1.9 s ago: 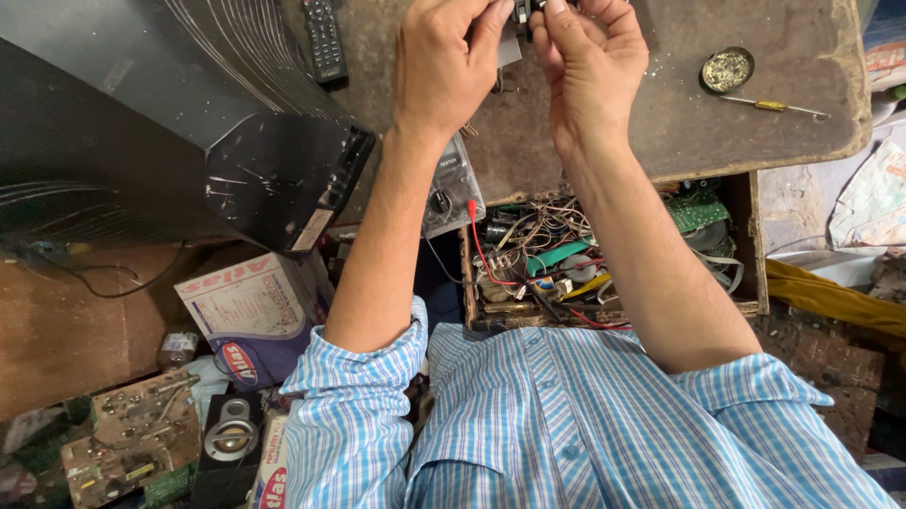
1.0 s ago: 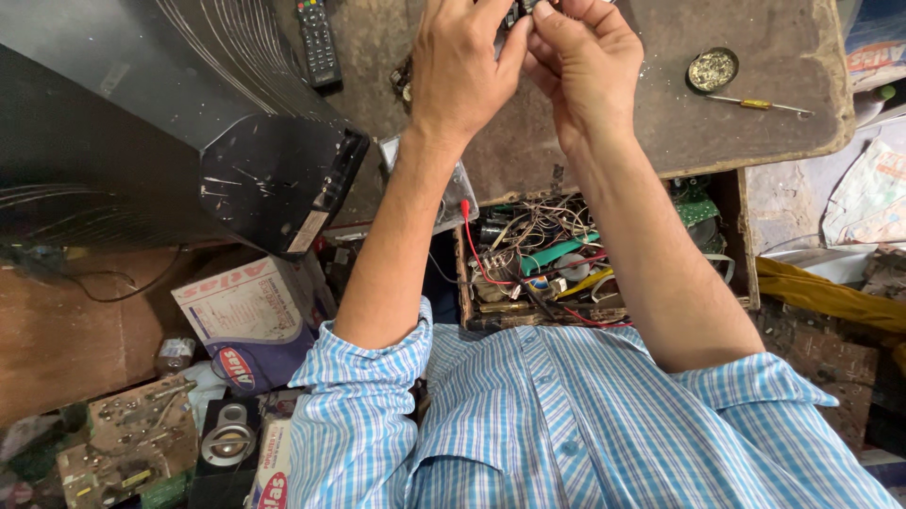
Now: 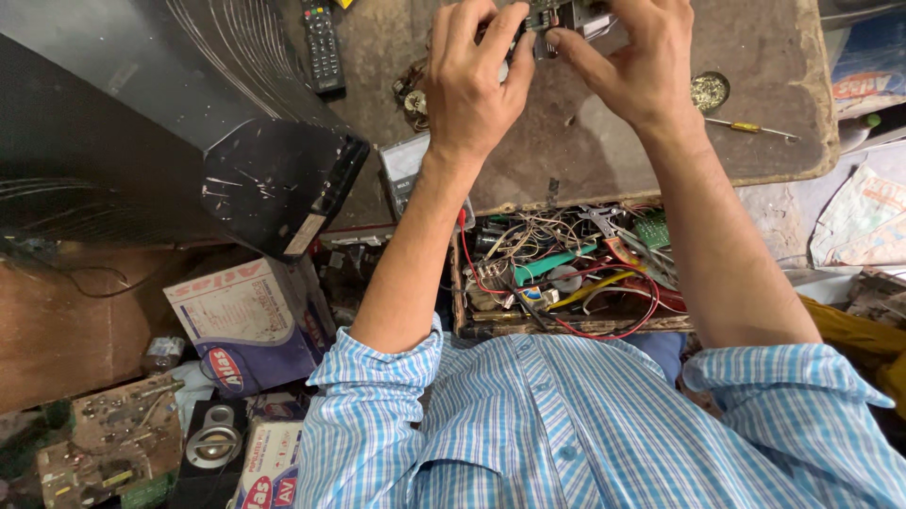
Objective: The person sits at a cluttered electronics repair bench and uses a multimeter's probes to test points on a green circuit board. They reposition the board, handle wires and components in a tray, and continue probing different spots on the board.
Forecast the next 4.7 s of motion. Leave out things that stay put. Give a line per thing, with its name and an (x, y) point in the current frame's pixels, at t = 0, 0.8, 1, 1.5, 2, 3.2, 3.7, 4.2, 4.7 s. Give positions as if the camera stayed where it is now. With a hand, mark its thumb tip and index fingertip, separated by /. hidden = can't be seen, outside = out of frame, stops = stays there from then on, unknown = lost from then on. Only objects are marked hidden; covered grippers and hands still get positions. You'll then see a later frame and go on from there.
green circuit board: (552, 17) (542, 23) (541, 24) (536, 37) (573, 176) (558, 182) stops
multimeter probe with red lead: (529, 308) (529, 308) (529, 308) (529, 308) (529, 308) (529, 308) (539, 316) (570, 289) (611, 234)
left hand: (526, 36)/outside (530, 35)/(494, 16) (533, 34)/(497, 18) (540, 89)/(509, 57) (537, 243)/(526, 226) (513, 256)/(522, 242) (437, 288)/(439, 276) (516, 304)/(508, 272) (533, 257)/(513, 228)
right hand: (568, 44)/(584, 2) (564, 41)/(595, 7) (567, 43)/(597, 9) (609, 70)/(617, 34) (595, 197)/(602, 194) (669, 231)/(662, 226) (563, 358)/(575, 313) (610, 296)/(627, 305) (662, 237)/(649, 211)

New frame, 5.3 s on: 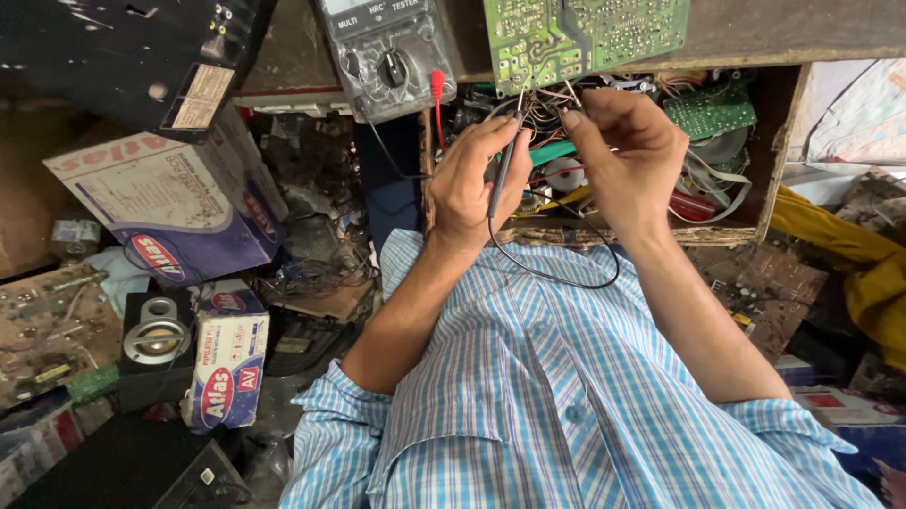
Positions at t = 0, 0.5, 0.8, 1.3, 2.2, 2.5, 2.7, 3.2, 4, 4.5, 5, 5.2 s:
multimeter probe with red lead: (587, 116) (563, 113) (560, 111) (557, 110) (554, 109) (552, 106) (554, 105) (551, 96) (557, 94) (548, 91) stops
left hand: (529, 136)/(509, 126) (526, 135)/(512, 122) (526, 133)/(515, 121) (528, 130)/(517, 122) (529, 129)/(515, 113) (528, 120)/(511, 104) (527, 117)/(512, 102) (530, 123)/(514, 102) stops
right hand: (575, 116)/(586, 101) (552, 115)/(561, 107) (550, 114)/(556, 107) (549, 116)/(555, 110) (548, 114)/(554, 110) (547, 115)/(553, 110) (553, 112)/(559, 107) (555, 101)/(563, 101) (561, 98)/(567, 94) (554, 102)/(560, 97) (547, 103)/(553, 101) (545, 102)/(552, 99)

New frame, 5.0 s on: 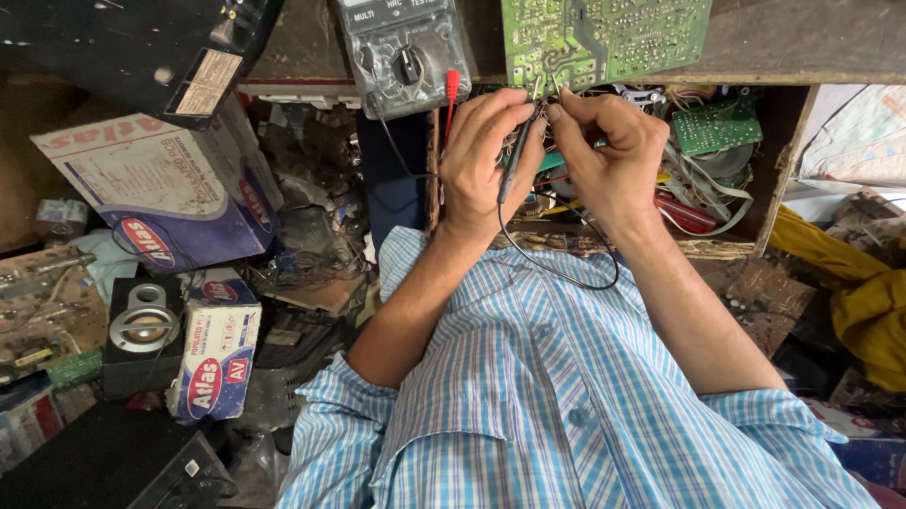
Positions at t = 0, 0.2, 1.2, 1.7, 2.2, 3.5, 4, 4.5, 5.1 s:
multimeter probe with black lead: (515, 154) (519, 157) (522, 155) (525, 157) (521, 156) (497, 165) (501, 163) (500, 154) (504, 150)
multimeter probe with red lead: (562, 102) (557, 99) (591, 107) (584, 104) (577, 104) (556, 110) (554, 106) (567, 98) (561, 94)
left hand: (538, 123)/(524, 105) (542, 122)/(529, 106) (550, 128)/(543, 111) (551, 128)/(546, 112) (549, 127)/(540, 113) (529, 132)/(516, 121) (531, 130)/(519, 119) (533, 117)/(517, 105) (531, 119)/(520, 105)
right hand: (555, 108)/(561, 106) (553, 108)/(559, 105) (585, 109)/(593, 107) (574, 111)/(584, 112) (567, 112)/(578, 114) (551, 116)/(561, 112) (556, 112)/(564, 109) (567, 102)/(574, 97) (560, 98)/(566, 94)

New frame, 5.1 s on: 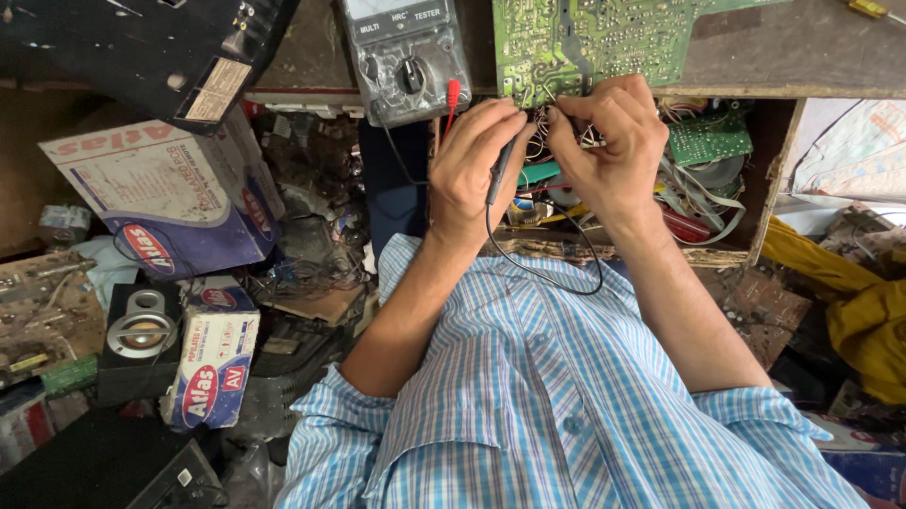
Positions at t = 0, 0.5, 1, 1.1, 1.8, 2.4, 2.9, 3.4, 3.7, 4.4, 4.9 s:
multimeter probe with red lead: (558, 106) (555, 108) (554, 108) (556, 107) (556, 117) (547, 119) (589, 112) (598, 109) (584, 115) (578, 122) (574, 112)
left hand: (529, 130)/(519, 116) (533, 132)/(523, 115) (536, 131)/(525, 117) (535, 131)/(523, 117) (528, 139)/(514, 135) (528, 138)/(517, 135) (532, 138)/(516, 129) (540, 140)/(528, 129) (547, 138)/(538, 129) stops
right hand: (557, 110)/(562, 106) (551, 119)/(558, 106) (551, 118)/(558, 107) (555, 118)/(563, 108) (554, 125)/(567, 131) (542, 130)/(556, 132) (591, 119)/(600, 117) (596, 117)/(607, 114) (587, 121)/(596, 119) (577, 129)/(585, 129) (572, 118)/(580, 115)

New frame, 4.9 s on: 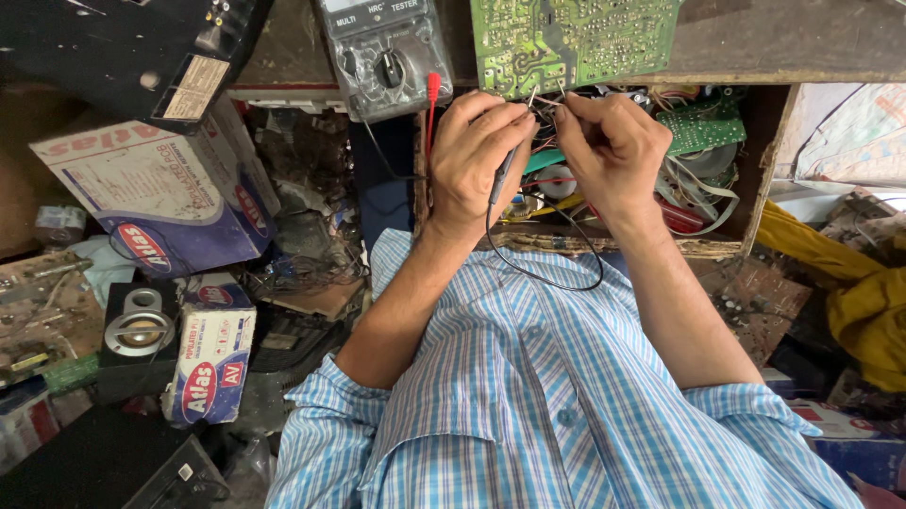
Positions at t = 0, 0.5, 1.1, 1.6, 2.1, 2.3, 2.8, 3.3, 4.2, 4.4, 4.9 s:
multimeter probe with black lead: (507, 158) (509, 160) (495, 163) (488, 156) (469, 158) (498, 132) (510, 134) stops
multimeter probe with red lead: (565, 102) (564, 104) (594, 102) (570, 104) (565, 101) (566, 100) (592, 85) (593, 82) (579, 82) stops
left hand: (532, 128)/(527, 117) (538, 129)/(530, 119) (531, 131)/(517, 121) (518, 115)/(501, 105) (510, 123)/(481, 98) (530, 108)/(508, 78) (538, 106)/(529, 79) (536, 105)/(527, 81) (539, 107)/(530, 79) stops
right hand: (563, 108)/(571, 105) (556, 115)/(571, 121) (590, 116)/(601, 109) (564, 114)/(582, 97) (556, 107)/(574, 97) (556, 108)/(576, 98) (585, 93)/(600, 81) (587, 87)/(601, 76) (579, 87)/(589, 83) (575, 90)/(583, 82) (575, 94)/(581, 81)

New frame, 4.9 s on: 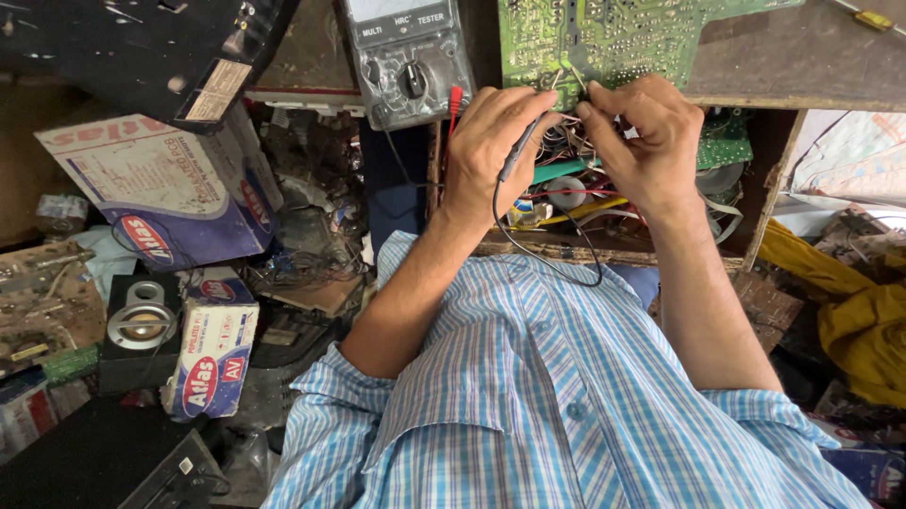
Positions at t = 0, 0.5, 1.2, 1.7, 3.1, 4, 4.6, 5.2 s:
multimeter probe with black lead: (521, 140) (516, 136) (525, 146) (526, 150) (496, 135) (484, 128) (483, 123) (459, 122)
multimeter probe with red lead: (587, 93) (618, 80) (613, 78) (596, 74) (576, 91) (570, 106) (576, 106) (653, 500)
left hand: (555, 120)/(550, 91) (555, 116)/(546, 91) (561, 115)/(557, 87) (564, 115)/(560, 88) (531, 105)/(521, 86) (528, 105)/(516, 92) (526, 101)/(514, 87) (503, 103)/(501, 91)
right hand: (586, 106)/(593, 94) (612, 88)/(622, 81) (605, 87)/(612, 68) (599, 81)/(601, 68) (574, 99)/(587, 111) (579, 105)/(585, 107) (568, 111)/(576, 111) outside/(641, 464)

